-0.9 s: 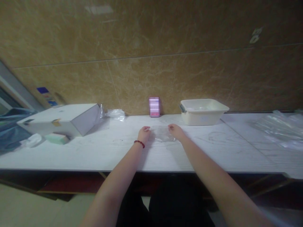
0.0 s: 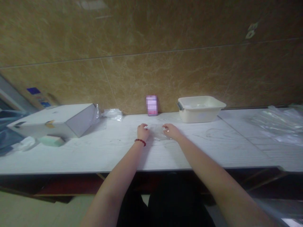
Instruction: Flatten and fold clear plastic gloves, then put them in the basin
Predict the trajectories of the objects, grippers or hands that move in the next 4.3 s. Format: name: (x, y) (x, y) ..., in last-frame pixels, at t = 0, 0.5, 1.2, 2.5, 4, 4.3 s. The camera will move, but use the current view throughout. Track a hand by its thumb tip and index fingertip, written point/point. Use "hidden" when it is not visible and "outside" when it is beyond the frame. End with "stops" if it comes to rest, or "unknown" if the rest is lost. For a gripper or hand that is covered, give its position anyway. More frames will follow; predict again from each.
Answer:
clear plastic glove: (157, 132) (156, 133) (154, 132) (155, 134) (151, 134) (155, 134)
left hand: (147, 130)/(147, 126) (145, 131)/(148, 127) (147, 131)/(150, 128) (144, 135)/(144, 129) (146, 133)/(148, 127) (157, 138)/(155, 129)
right hand: (164, 131)/(162, 127) (163, 130)/(162, 127) (156, 134)/(155, 130) (164, 140)/(162, 127) (154, 139)/(154, 129) (154, 139)/(154, 128)

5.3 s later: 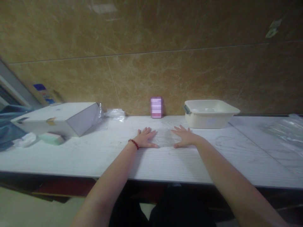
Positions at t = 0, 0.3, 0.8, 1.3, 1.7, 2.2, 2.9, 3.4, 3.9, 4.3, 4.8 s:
clear plastic glove: (164, 137) (165, 137) (164, 138) (163, 134) (165, 128) (163, 134) (162, 136) (163, 136) stops
left hand: (156, 147)/(156, 131) (161, 148)/(161, 135) (164, 149)/(165, 139) (160, 139)/(164, 136) (157, 125)/(162, 124) (157, 129)/(161, 127) (157, 133)/(158, 126) (156, 132)/(158, 127) (156, 134)/(157, 131) (153, 132)/(155, 130) (153, 130)/(155, 128)
right hand: (175, 148)/(171, 130) (175, 144)/(174, 143) (176, 144)/(175, 145) (171, 134)/(170, 133) (177, 123)/(173, 119) (168, 133)/(168, 132) (169, 132)/(167, 129) (171, 131)/(167, 128) (172, 132)/(169, 131) (173, 133)/(169, 132) (176, 134)/(170, 135)

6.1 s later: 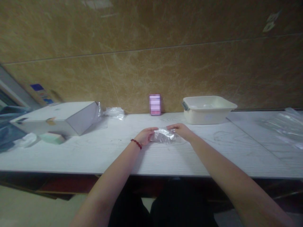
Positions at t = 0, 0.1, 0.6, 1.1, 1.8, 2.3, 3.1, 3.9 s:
clear plastic glove: (164, 135) (164, 135) (163, 135) (163, 135) (161, 127) (162, 127) (163, 134) (156, 136)
left hand: (155, 133)/(158, 129) (156, 133)/(158, 129) (154, 131)/(157, 127) (156, 132)/(158, 128) (155, 129)/(154, 124) (156, 130)/(154, 124) (158, 138)/(158, 131) (159, 139)/(161, 135)
right hand: (172, 131)/(167, 129) (171, 131)/(167, 130) (172, 131)/(167, 128) (174, 132)/(167, 130) (168, 127)/(170, 127) (167, 130)/(170, 125) (170, 136)/(170, 136) (156, 134)/(155, 127)

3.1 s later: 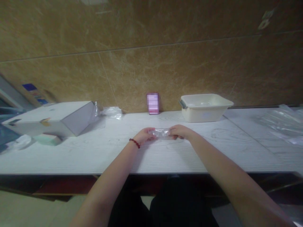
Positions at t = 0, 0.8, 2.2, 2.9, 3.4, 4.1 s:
clear plastic glove: (161, 132) (154, 135) (155, 136) (157, 136) (158, 136) (159, 136)
left hand: (156, 137)/(156, 130) (157, 138)/(159, 133) (157, 140)/(158, 131) (158, 135)/(161, 130) (157, 138)/(158, 132) (151, 142)/(151, 132)
right hand: (168, 134)/(168, 135) (154, 133)/(153, 126) (159, 138)/(159, 130) (160, 138)/(159, 130) (161, 137)/(159, 131) (168, 139)/(167, 130)

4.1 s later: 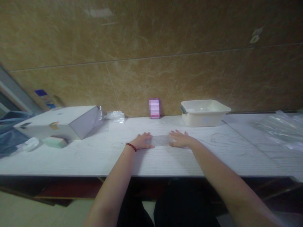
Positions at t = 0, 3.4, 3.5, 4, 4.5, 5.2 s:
clear plastic glove: (161, 140) (195, 110) (196, 110) hidden hidden hidden
right hand: (169, 143)/(168, 134) (196, 105)/(198, 107) (197, 104)/(199, 105) (163, 127)/(164, 127) (160, 131)/(160, 130) (164, 132)/(162, 130)

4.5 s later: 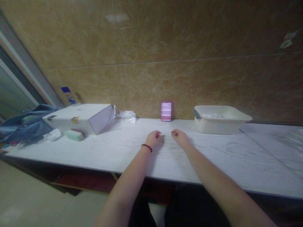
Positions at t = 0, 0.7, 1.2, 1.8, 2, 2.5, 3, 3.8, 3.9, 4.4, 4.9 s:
clear plastic glove: hidden hidden hidden (128, 118) (128, 117) (130, 117) (122, 116) (146, 129) (149, 132) (152, 141) (154, 142)
left hand: (159, 137)/(161, 134) (149, 131)/(146, 127) (139, 126)/(138, 123) (135, 123)/(135, 122) (134, 123)/(134, 123) (128, 113)/(127, 114) (118, 108)/(116, 110) (145, 121)/(140, 123) (149, 124)/(144, 125) (144, 132)/(143, 130) (144, 128)/(145, 129)
right hand: (172, 134)/(172, 133) (176, 135)/(173, 133) (174, 136)/(170, 135) (173, 137)/(169, 136) (173, 137)/(169, 136) (173, 137)/(170, 136) (173, 136)/(170, 136) (143, 136)/(150, 125) (147, 133)/(152, 124) (166, 135)/(164, 130) (173, 139)/(174, 139)

